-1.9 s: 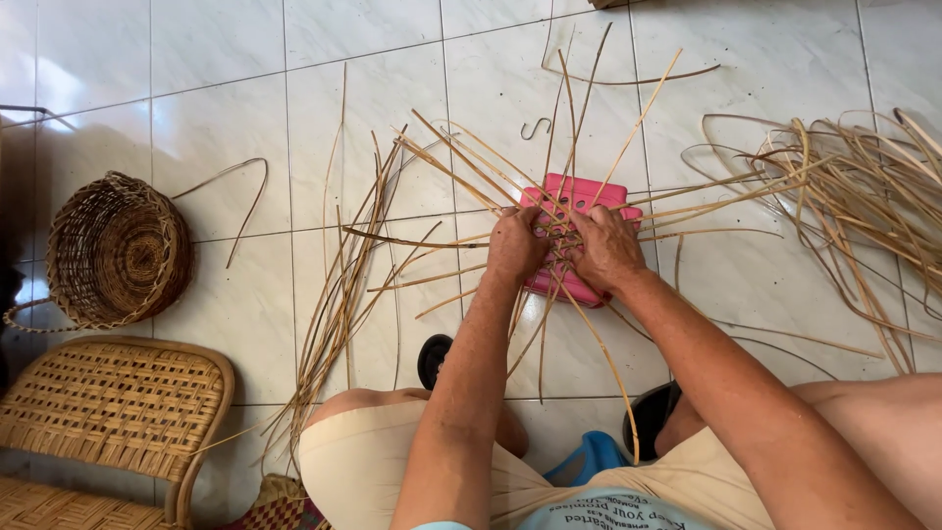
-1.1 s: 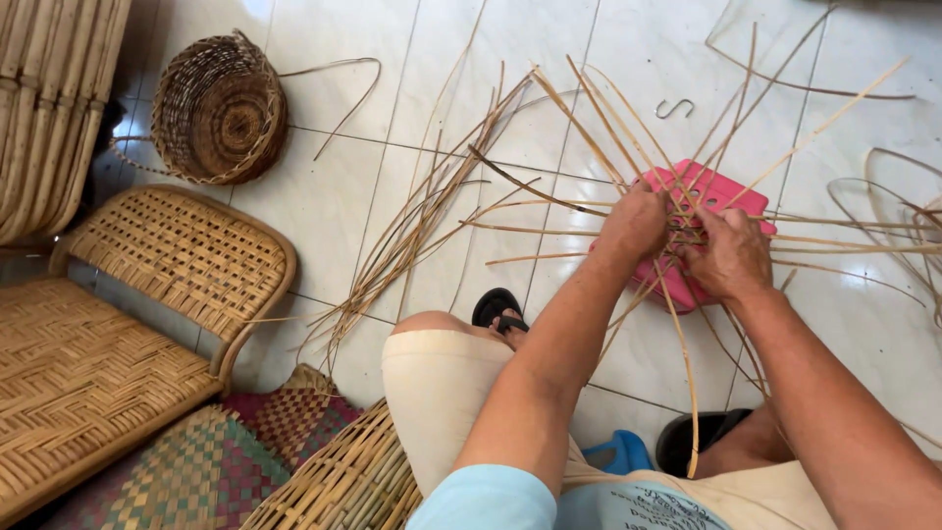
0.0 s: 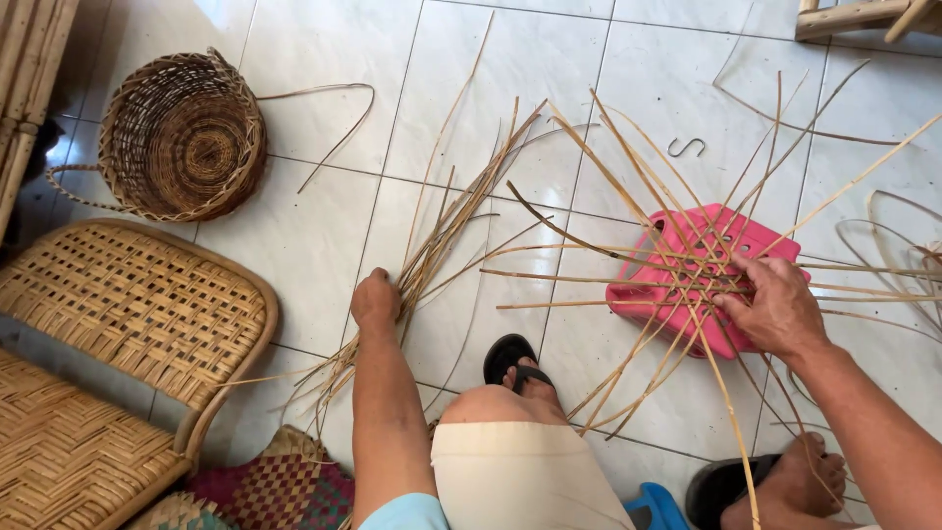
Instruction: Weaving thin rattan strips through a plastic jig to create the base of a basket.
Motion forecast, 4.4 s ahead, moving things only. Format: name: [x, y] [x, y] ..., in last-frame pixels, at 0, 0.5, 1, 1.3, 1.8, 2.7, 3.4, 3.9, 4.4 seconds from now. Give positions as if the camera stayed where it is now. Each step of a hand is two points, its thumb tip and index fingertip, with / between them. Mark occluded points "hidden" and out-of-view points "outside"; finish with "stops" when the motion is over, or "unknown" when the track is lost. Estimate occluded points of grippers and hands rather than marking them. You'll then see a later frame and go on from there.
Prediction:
thin rattan strip: [439, 144] [420, 184] [397, 240] [381, 255] [379, 246] [374, 223] [897, 67] hidden hidden
left hand: [382, 291]/[386, 280] [370, 304]/[373, 297] [352, 319]/[354, 318] [341, 306]/[338, 316] [272, 316]/[275, 308] [547, 179]/[568, 174] outside unknown
right hand: [719, 300]/[735, 253] [722, 302]/[737, 256] [723, 303]/[738, 258] [722, 306]/[736, 261] [723, 304]/[737, 259] [723, 306]/[741, 261] [719, 302]/[736, 260] [735, 310]/[750, 265] [717, 306]/[733, 262]

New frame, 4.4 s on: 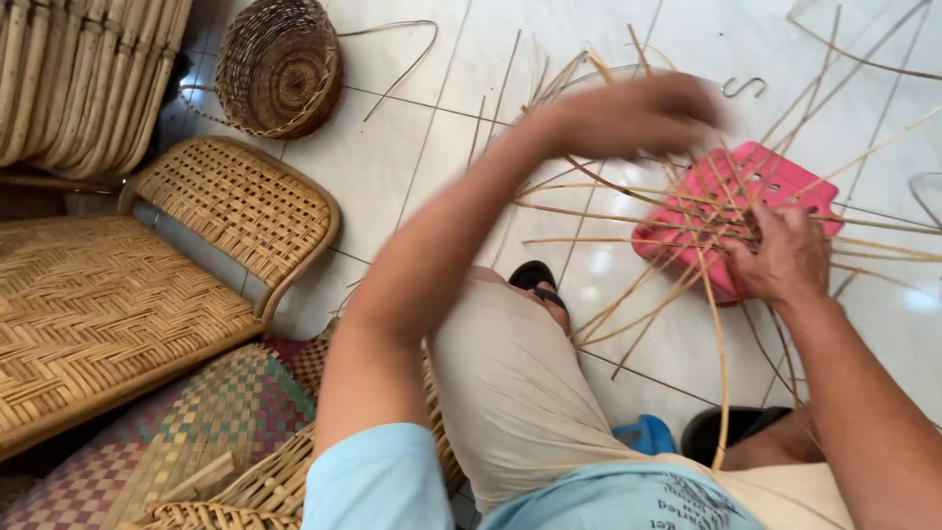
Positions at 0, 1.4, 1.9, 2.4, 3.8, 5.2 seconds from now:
woven rattan basket base: [724, 224] [731, 226] [731, 226] [731, 226] [707, 235] [722, 226]
thin rattan strip: hidden hidden [448, 200] [326, 180] [763, 217] hidden
left hand: [719, 153]/[704, 160] [424, 217]/[420, 205] [432, 216]/[430, 216] [298, 173]/[304, 168] [702, 207]/[701, 206] unknown

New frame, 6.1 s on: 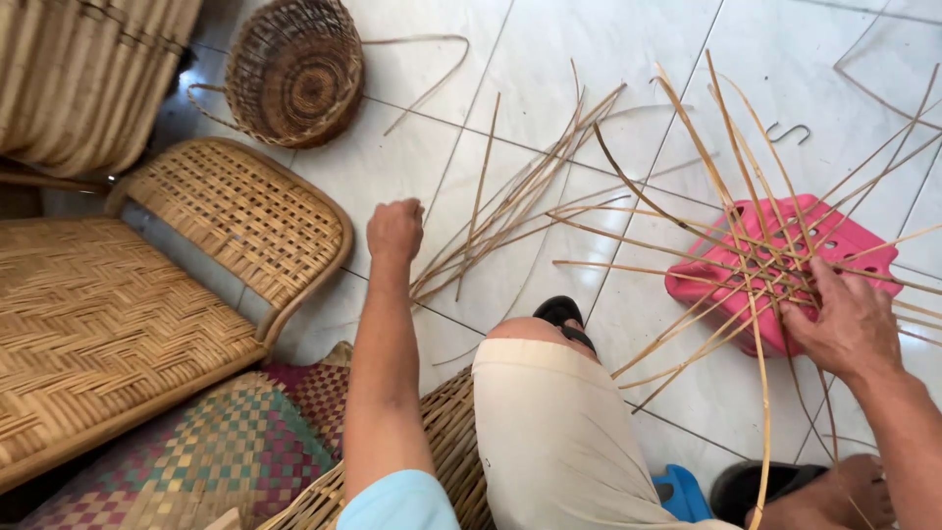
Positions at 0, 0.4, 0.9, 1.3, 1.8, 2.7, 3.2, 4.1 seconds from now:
thin rattan strip: [427, 213] [565, 120] outside outside [876, 256] [901, 263] [848, 259] [802, 263]
left hand: [417, 209]/[417, 216] [551, 120]/[567, 92] [905, 220]/[891, 204] [803, 204]/[789, 202] [676, 199]/[666, 199] [803, 262]/[800, 257] [802, 246]/[795, 242] [784, 240]/[783, 238]
right hand: [784, 306]/[815, 259] [795, 286]/[802, 238] outside outside outside [926, 264]/[928, 245] [884, 273]/[875, 252] [787, 304]/[792, 276]

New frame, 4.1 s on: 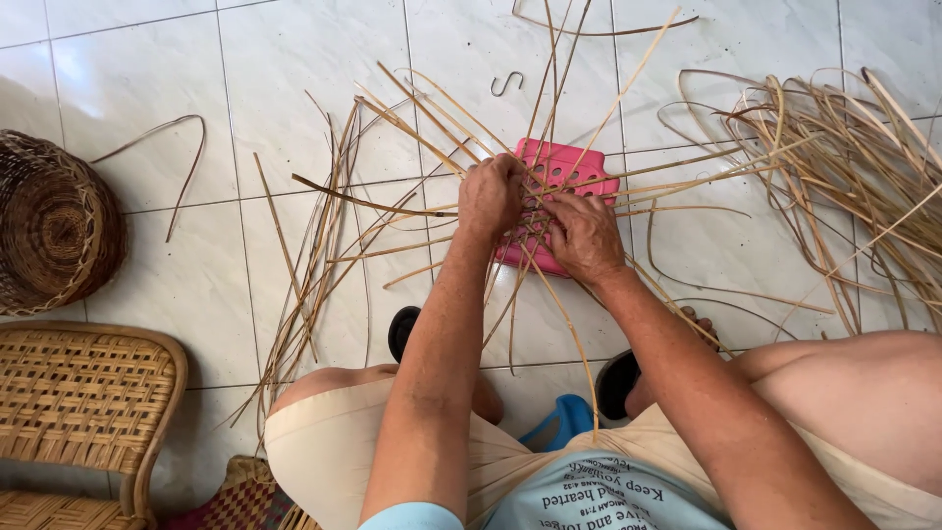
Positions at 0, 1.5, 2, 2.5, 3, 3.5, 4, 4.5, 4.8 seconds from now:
thin rattan strip: [542, 191] [555, 173] hidden hidden hidden hidden hidden hidden hidden
left hand: [519, 180]/[518, 177] [529, 173]/[535, 171] [532, 175]/[541, 178] [533, 181]/[535, 174] [526, 184]/[522, 183] [447, 162]/[447, 160] [402, 154]/[387, 128] [538, 212]/[538, 185] [537, 211]/[535, 187]
right hand: [551, 229]/[541, 205] [552, 173]/[550, 165] [552, 196]/[541, 167] [552, 197]/[539, 178] [553, 197]/[540, 174] [553, 201]/[542, 172] [554, 202]/[543, 175] [555, 200]/[547, 154] [553, 201]/[543, 166]

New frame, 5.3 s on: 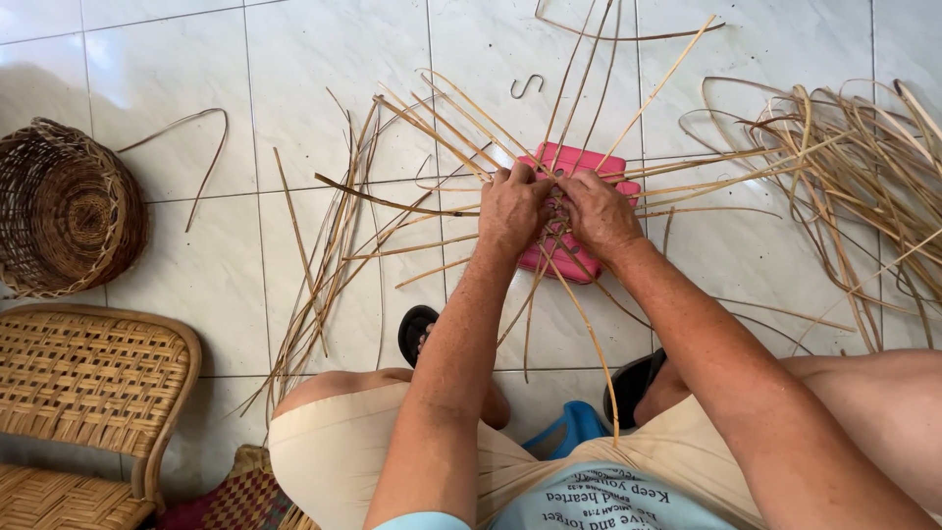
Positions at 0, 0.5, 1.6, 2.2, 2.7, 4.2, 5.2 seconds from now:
left hand: [550, 215]/[549, 189] [525, 198]/[518, 193] [523, 164]/[516, 137] [560, 149]/[551, 116] [558, 152]/[549, 148] [537, 148]/[529, 131] [540, 205]/[547, 185]

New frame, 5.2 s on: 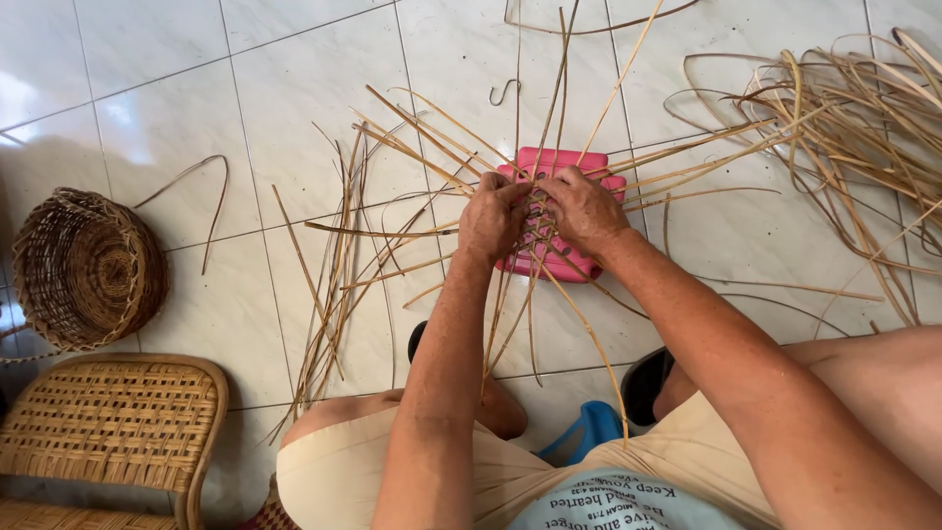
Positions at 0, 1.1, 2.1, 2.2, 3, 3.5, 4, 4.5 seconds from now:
woven rattan basket base: [537, 219] [545, 214] [541, 214] [543, 209] [550, 204] [548, 206] stops
left hand: [526, 210]/[531, 189] [531, 205]/[530, 199] [553, 222]/[533, 192] stops
right hand: [548, 207]/[538, 188] [550, 204]/[542, 186] [507, 157]/[504, 146] [517, 148]/[515, 142] [565, 188]/[550, 172] [566, 191]/[546, 186] [563, 208]/[547, 185] [557, 205]/[554, 196]

